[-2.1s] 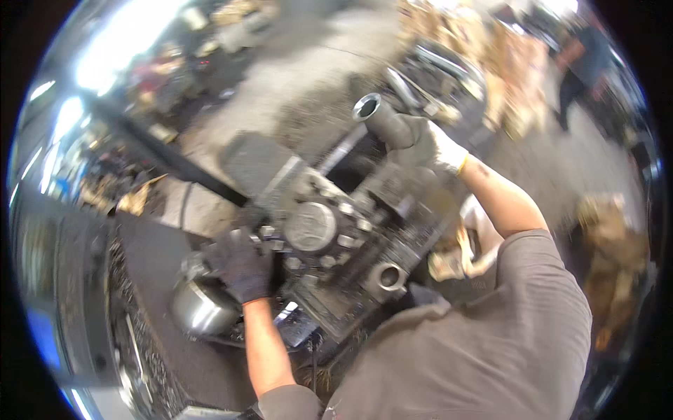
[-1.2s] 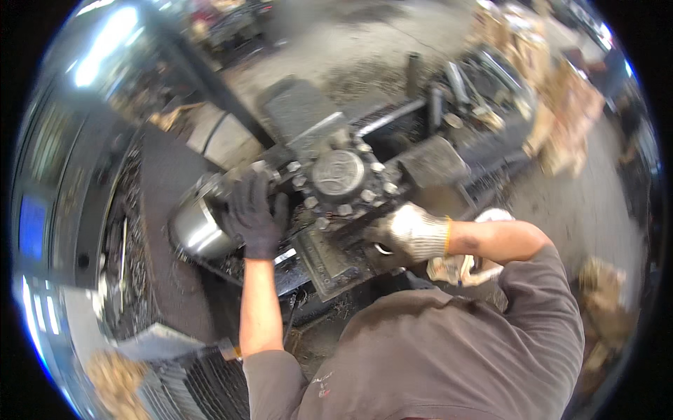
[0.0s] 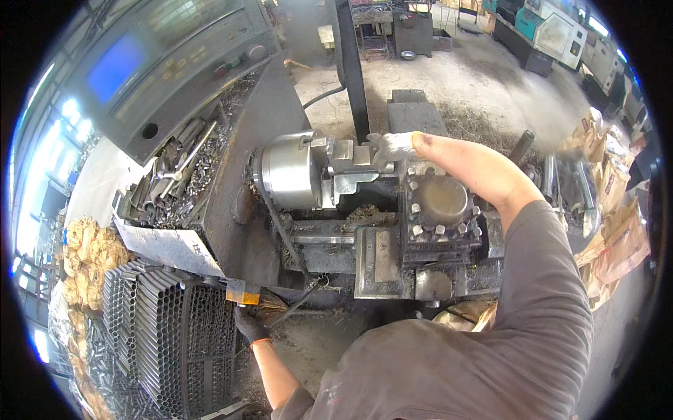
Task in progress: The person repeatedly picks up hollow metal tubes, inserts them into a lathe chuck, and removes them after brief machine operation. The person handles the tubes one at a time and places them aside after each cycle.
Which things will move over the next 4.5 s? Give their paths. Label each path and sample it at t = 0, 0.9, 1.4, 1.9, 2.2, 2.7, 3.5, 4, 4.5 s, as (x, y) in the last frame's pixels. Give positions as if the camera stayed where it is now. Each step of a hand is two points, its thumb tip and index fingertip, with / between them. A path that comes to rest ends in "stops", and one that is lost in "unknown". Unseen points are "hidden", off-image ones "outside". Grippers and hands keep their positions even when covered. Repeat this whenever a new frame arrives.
hollow steel tube: (368, 156) (384, 166) (375, 163) (376, 163) (376, 163) (376, 163) hidden hidden hidden
left hand: (241, 303)/(244, 302) (236, 309)/(247, 303) (232, 311)/(244, 307) (227, 304)/(222, 305) (241, 148)/(214, 126) (307, 181)/(290, 168) outside outside outside
right hand: (380, 167)/(372, 151) (416, 169)/(417, 172) (360, 141)/(355, 155) (433, 164)/(422, 163) (427, 291)/(417, 280) (422, 309)/(415, 301) (341, 340)/(342, 337) (313, 325)/(311, 322) (301, 373)/(304, 374)

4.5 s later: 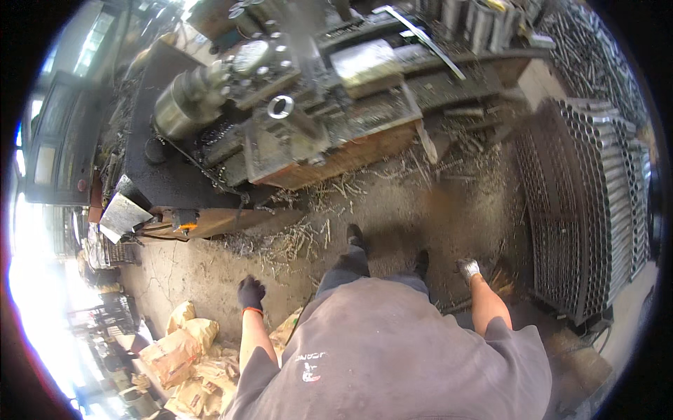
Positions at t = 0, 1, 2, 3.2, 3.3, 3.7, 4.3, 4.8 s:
tangle of metal shavings: hidden (240, 81) (240, 81) (244, 67) (234, 39) hidden hidden hidden
left hand: (256, 277)/(258, 276) (202, 238)/(202, 238) (295, 281)/(294, 284) (302, 262)/(301, 261) (306, 274)/(304, 272) (257, 224)/(259, 223) (226, 111)/(206, 89) (240, 73)/(231, 57)
right hand: (459, 267)/(456, 262) (364, 2)/outside (272, 21)/(279, 13) (245, 53)/(256, 54) (239, 22)/(241, 24) (212, 26)/(220, 24) (247, 65)/(250, 65) (269, 79)/(267, 77)

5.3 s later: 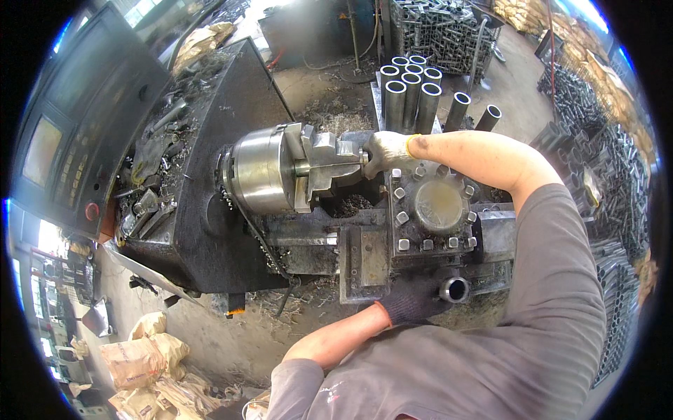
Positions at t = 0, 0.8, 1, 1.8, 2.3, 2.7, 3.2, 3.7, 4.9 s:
hollow steel tube: (448, 291) (371, 265) (372, 268) (373, 265) (373, 265) (373, 265) (373, 265) (364, 221) (392, 157)
hollow steel tube: (364, 157) (364, 159) (364, 159) (377, 163) (388, 159) (397, 161) (414, 162) hidden hidden
left hand: (448, 304)/(451, 277) (388, 263)/(376, 251) (375, 277)/(366, 253) (370, 174)/(367, 149) (373, 173)/(371, 148) (377, 167)/(373, 149) (351, 226)/(345, 195) (381, 218)/(381, 214) (220, 320)/(235, 322)
right hand: (370, 178)/(372, 166) (375, 179)/(380, 174) (368, 182)/(375, 172) (395, 176)/(387, 175) (409, 169)/(403, 166) (413, 170)/(404, 155) (434, 167)/(431, 153) (369, 165)/(375, 161) (416, 165)/(417, 160)

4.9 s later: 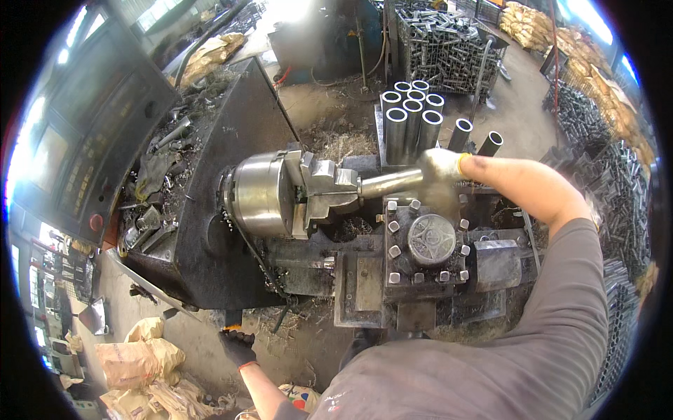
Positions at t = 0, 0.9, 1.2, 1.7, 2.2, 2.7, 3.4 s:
hollow steel tube: (392, 183) (389, 192) (392, 189) (363, 190) stops
hollow steel tube: hidden (445, 190) (448, 183) (413, 177) (422, 177) (421, 175) (518, 146)
left hand: (216, 332)/(231, 335) (211, 330)/(225, 334) (212, 330)/(225, 335) (217, 328)/(226, 334) (227, 328)/(225, 325) (220, 331)/(235, 331) (200, 323)/(191, 323)
right hand: (416, 191)/(418, 185) (466, 200)/(461, 187) (472, 195)/(466, 176) (438, 189)/(431, 171) (455, 183)/(452, 172) (453, 184)/(446, 173) (488, 189)/(485, 163)

